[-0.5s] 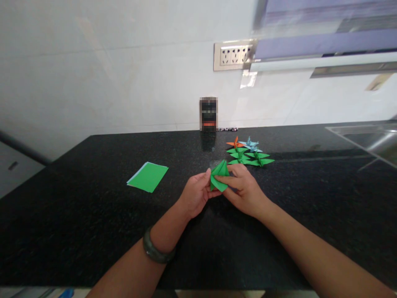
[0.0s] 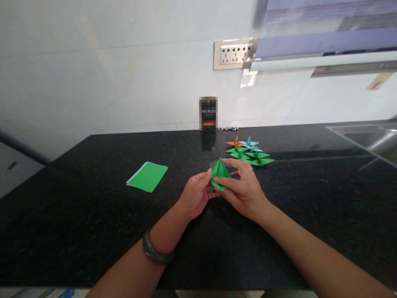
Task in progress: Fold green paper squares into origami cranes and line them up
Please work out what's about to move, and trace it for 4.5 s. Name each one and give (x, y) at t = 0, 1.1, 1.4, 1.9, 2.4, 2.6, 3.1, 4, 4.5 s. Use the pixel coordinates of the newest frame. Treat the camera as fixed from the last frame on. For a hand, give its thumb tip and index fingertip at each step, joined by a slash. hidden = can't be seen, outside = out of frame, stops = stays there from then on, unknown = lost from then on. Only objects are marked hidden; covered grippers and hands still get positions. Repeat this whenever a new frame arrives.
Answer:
partly folded green origami paper: (220, 175) (217, 182) (215, 180) (223, 188) (220, 185) (216, 181) (217, 181) (214, 179) (216, 184)
left hand: (213, 170)/(219, 177) (214, 171)/(216, 181) (214, 171)/(216, 182) (224, 179)/(224, 183) (219, 177)/(221, 181) (213, 174)/(216, 177) (214, 174)/(216, 178) (210, 172)/(212, 174) (215, 178)/(218, 179)
right hand: (222, 187)/(214, 181) (215, 195)/(212, 194) (217, 190)/(217, 189) (222, 176)/(222, 178) (225, 169)/(219, 174) (220, 176)/(216, 174) (219, 177)/(216, 174) (219, 176)/(219, 176) (215, 181)/(221, 183)

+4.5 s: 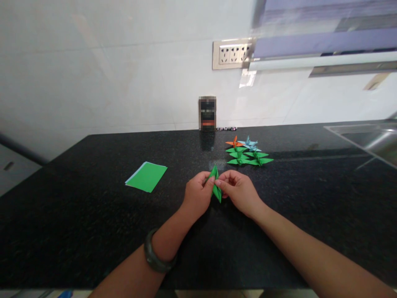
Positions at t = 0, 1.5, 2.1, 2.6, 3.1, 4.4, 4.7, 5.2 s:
partly folded green origami paper: (216, 184) (217, 185) (219, 186) (211, 178) (220, 175) (218, 186) (218, 186) (220, 190)
left hand: (215, 178)/(217, 179) (215, 176)/(217, 176) (218, 179)/(219, 179) (205, 169)/(209, 171) (220, 182)/(217, 184) (225, 182)/(222, 184) stops
right hand: (214, 181)/(220, 183) (216, 179)/(222, 183) (217, 179)/(223, 184) (212, 189)/(219, 189) (222, 177)/(222, 175) (220, 177)/(219, 178) (222, 176)/(221, 182) (217, 180)/(219, 178)

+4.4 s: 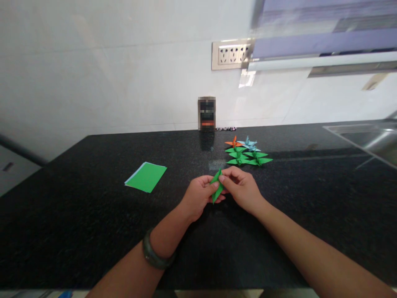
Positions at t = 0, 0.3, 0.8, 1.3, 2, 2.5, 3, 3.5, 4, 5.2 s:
left hand: (224, 182)/(221, 184) (224, 183)/(222, 185) (226, 182)/(223, 185) (222, 185)/(221, 188) (221, 185)/(221, 187) (224, 190)/(226, 194) (226, 187)/(226, 194) (226, 184)/(222, 190) (226, 185)/(220, 190) (227, 187)/(225, 193)
right hand: (220, 177)/(218, 178) (221, 176)/(220, 182) (216, 179)/(218, 178) (222, 175)/(218, 177) (227, 167)/(219, 173) (222, 185)/(217, 180) (222, 184)/(219, 180) (217, 183)/(217, 184) (231, 163)/(226, 169) (223, 181)/(217, 179)

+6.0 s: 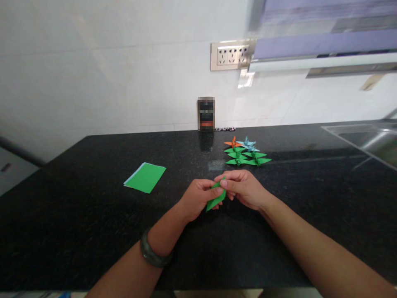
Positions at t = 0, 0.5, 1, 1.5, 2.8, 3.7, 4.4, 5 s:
partly folded green origami paper: (218, 195) (218, 194) (219, 192) (215, 180) (215, 179) (216, 184) (215, 189) (217, 190)
left hand: (225, 189)/(225, 195) (227, 188)/(225, 195) (227, 188)/(223, 192) (222, 184)/(211, 169) (220, 185)/(220, 176) (221, 183)/(219, 183) (218, 180)/(218, 181) (217, 180)/(219, 183)
right hand: (220, 183)/(215, 182) (220, 176)/(222, 188) (217, 180)/(224, 188) (219, 180)/(219, 185) (220, 180)/(217, 179) (218, 176)/(220, 172) (218, 181)/(218, 186) (217, 179)/(221, 185)

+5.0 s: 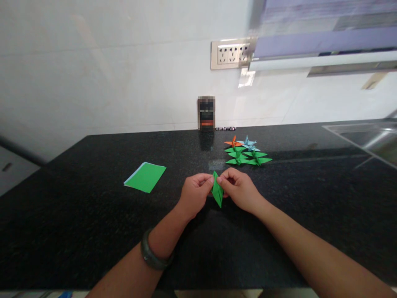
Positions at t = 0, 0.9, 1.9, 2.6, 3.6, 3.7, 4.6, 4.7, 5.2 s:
partly folded green origami paper: (217, 190) (210, 187) (213, 190) (215, 184) (216, 179) (215, 179) (212, 184) (214, 180) (213, 185)
left hand: (217, 179)/(219, 182) (208, 172)/(206, 178) (210, 176)/(208, 183) (218, 180)/(213, 187) (216, 177)/(213, 191) (215, 176)/(211, 191) (214, 173)/(210, 184) (213, 174)/(211, 182) (211, 184)/(208, 180)
right hand: (218, 179)/(221, 185) (211, 187)/(216, 195) (214, 185)/(214, 195) (217, 181)/(219, 187) (211, 191)/(214, 195) (211, 190)/(217, 195) (214, 184)/(220, 187) (215, 182)/(221, 183) (217, 183)/(222, 179)

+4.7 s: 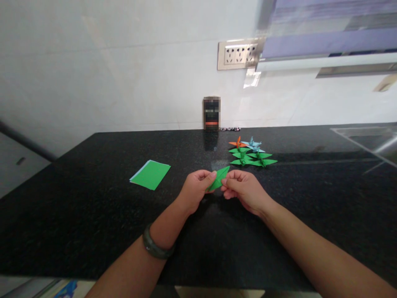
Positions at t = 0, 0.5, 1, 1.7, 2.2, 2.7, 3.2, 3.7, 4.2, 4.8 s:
partly folded green origami paper: (218, 179) (217, 184) (217, 186) (217, 186) (217, 187) (217, 187) (217, 188) (218, 187) (217, 187) (216, 193)
left hand: (218, 173)/(215, 181) (215, 183)/(212, 179) (214, 190)/(218, 191) (215, 192)/(217, 191) (212, 187)/(214, 191) (214, 186)/(213, 190) (213, 187)/(212, 188) (212, 187)/(211, 188) (210, 187)/(210, 189) (209, 183)/(209, 187)
right hand: (220, 181)/(226, 183) (221, 182)/(226, 179) (223, 188)/(221, 188) (220, 187)/(221, 191) (221, 187)/(221, 192) (221, 188)/(222, 191) (219, 188)/(225, 191) (223, 190)/(217, 190) (229, 194)/(218, 196) (224, 191)/(214, 188)

